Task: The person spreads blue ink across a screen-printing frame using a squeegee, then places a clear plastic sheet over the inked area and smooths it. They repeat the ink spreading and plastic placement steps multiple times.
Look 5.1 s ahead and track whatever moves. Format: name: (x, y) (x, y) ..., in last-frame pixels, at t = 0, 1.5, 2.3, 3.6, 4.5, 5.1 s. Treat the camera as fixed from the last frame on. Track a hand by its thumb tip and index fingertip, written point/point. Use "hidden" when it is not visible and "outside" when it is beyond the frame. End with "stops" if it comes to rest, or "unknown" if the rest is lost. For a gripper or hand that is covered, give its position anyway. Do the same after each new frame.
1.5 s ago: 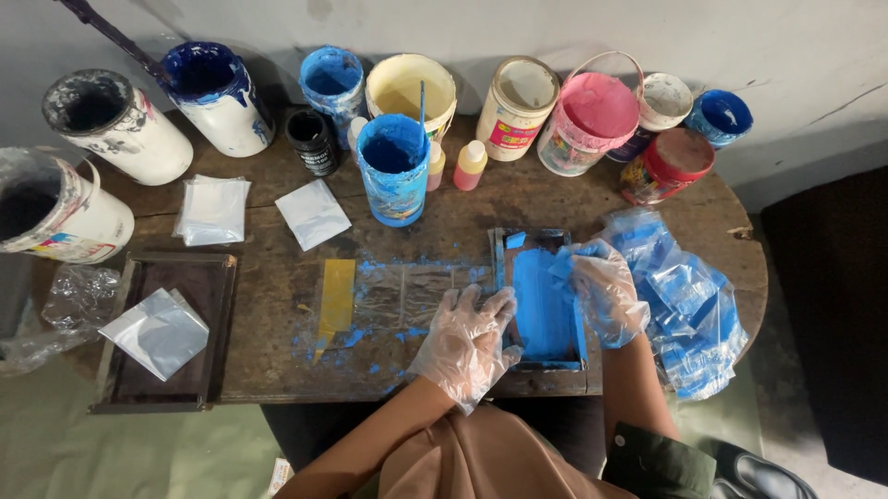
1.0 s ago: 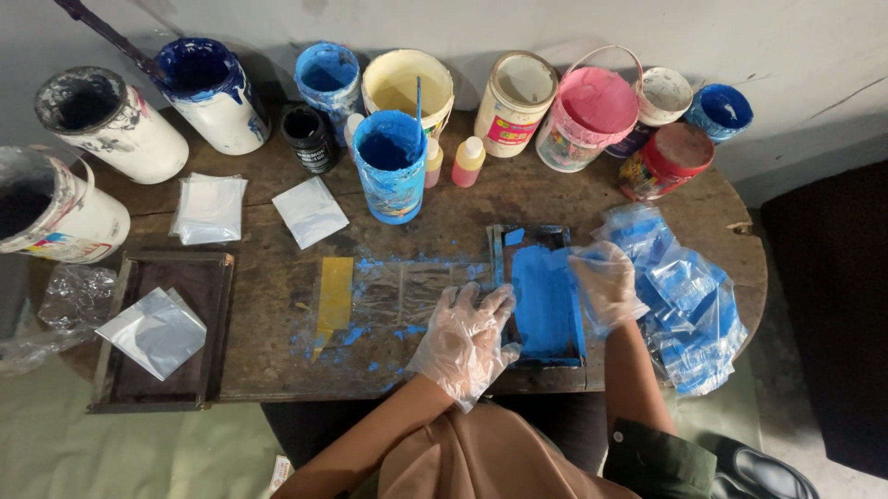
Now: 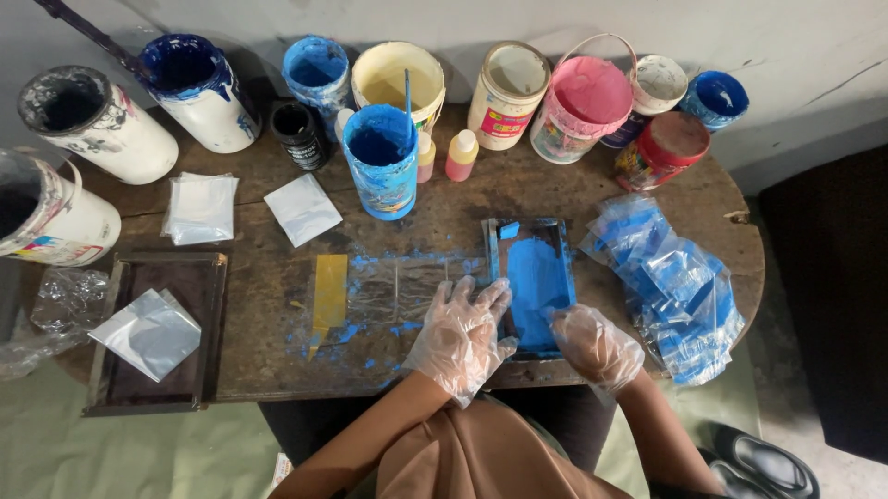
small blue squeegee: (547, 315) (532, 294) (538, 286) (541, 254) (537, 302) (545, 287)
right hand: (559, 317)/(566, 311) (546, 316)/(534, 309) (532, 297)/(545, 300) (534, 274)/(545, 275) (531, 321)/(535, 319) (527, 292)/(550, 291)

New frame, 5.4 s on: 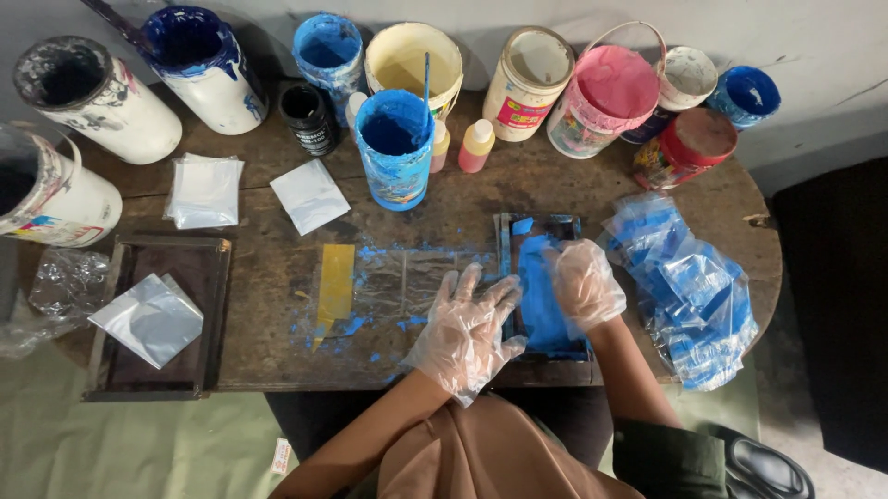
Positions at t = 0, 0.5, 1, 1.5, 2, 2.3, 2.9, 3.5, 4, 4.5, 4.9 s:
small blue squeegee: (549, 252) (547, 263) (551, 311) (568, 242) (563, 286) (551, 321) hidden hidden hidden hidden hidden
left hand: (526, 347)/(516, 295) (526, 347)/(517, 296) (525, 347)/(517, 295) (523, 347)/(516, 290) (525, 350)/(510, 268) (529, 351)/(513, 271) (531, 346)/(510, 282) stops
right hand: (539, 267)/(554, 272) (544, 286)/(551, 290) (569, 320)/(560, 315) (561, 251)/(560, 241) (552, 295)/(561, 290) (533, 329)/(546, 330) unknown

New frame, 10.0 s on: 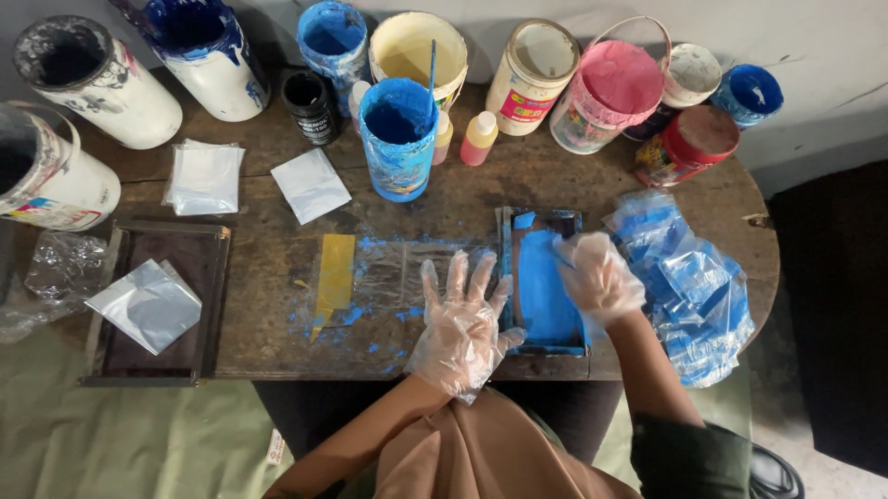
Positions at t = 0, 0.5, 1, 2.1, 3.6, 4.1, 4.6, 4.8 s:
small blue squeegee: hidden hidden hidden hidden (559, 246) (553, 295) (564, 272) (552, 255)

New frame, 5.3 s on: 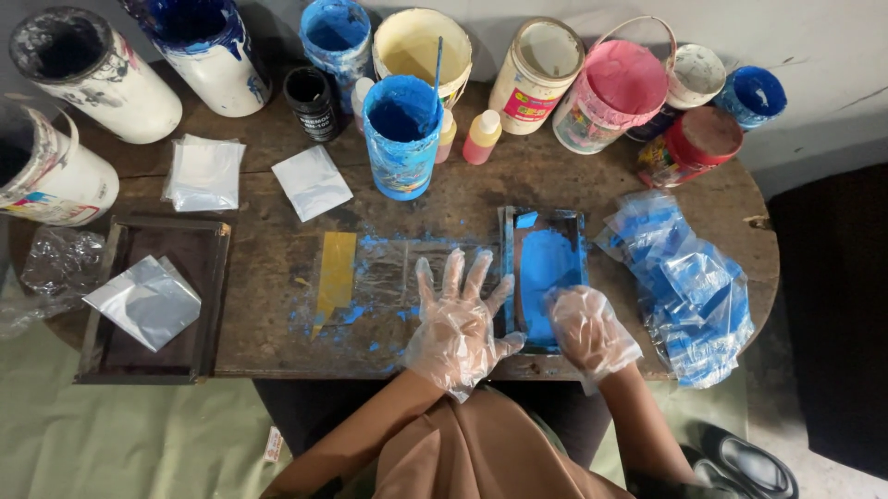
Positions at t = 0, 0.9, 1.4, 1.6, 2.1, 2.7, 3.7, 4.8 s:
small blue squeegee: (551, 298) (569, 295) (565, 298) (560, 300) (515, 302) stops
left hand: (526, 340)/(508, 278) (525, 338)/(506, 280) (519, 340)/(507, 300) (520, 340)/(509, 300) (500, 314)/(484, 292) (421, 284)/(404, 254) (360, 226)/(325, 186) (363, 224)/(335, 189)
right hand: (528, 303)/(546, 300) (567, 293)/(569, 292) (562, 308)/(569, 311) (571, 317)/(579, 321) (582, 306)/(586, 299) (610, 305)/(604, 299) (580, 272)/(614, 267) (595, 268)/(615, 264)

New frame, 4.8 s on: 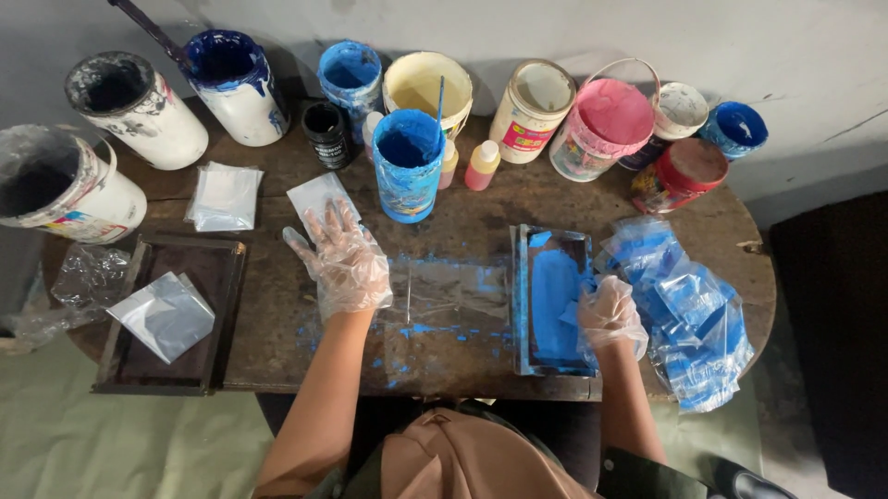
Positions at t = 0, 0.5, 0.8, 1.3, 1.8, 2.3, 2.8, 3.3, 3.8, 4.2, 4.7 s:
blue-inked screen-printing frame: (555, 301) (625, 307) (586, 303) (498, 305) stops
small blue squeegee: (572, 313) (572, 313) (572, 313) (572, 313) (572, 313) (572, 313) (572, 313) (572, 313) (516, 305) (515, 288) (520, 289)
left hand: (367, 236)/(342, 203) (367, 236)/(342, 202) (368, 237)/(341, 201) (366, 240)/(339, 202) (366, 242)/(340, 205) (366, 244)/(338, 206) (367, 239)/(339, 206) (319, 232)/(306, 214) (454, 321)/(458, 303) (456, 330)/(459, 313) (456, 332)/(456, 317)
right hand: (591, 284)/(609, 279) (666, 294)/(676, 294) (621, 290)/(627, 294) (540, 286)/(547, 294) (536, 289)/(544, 299) (523, 284)/(555, 293) (641, 295)/(615, 293) (572, 315)/(565, 298) (535, 313)/(521, 290) (512, 297)/(513, 284) (519, 292)/(517, 271)

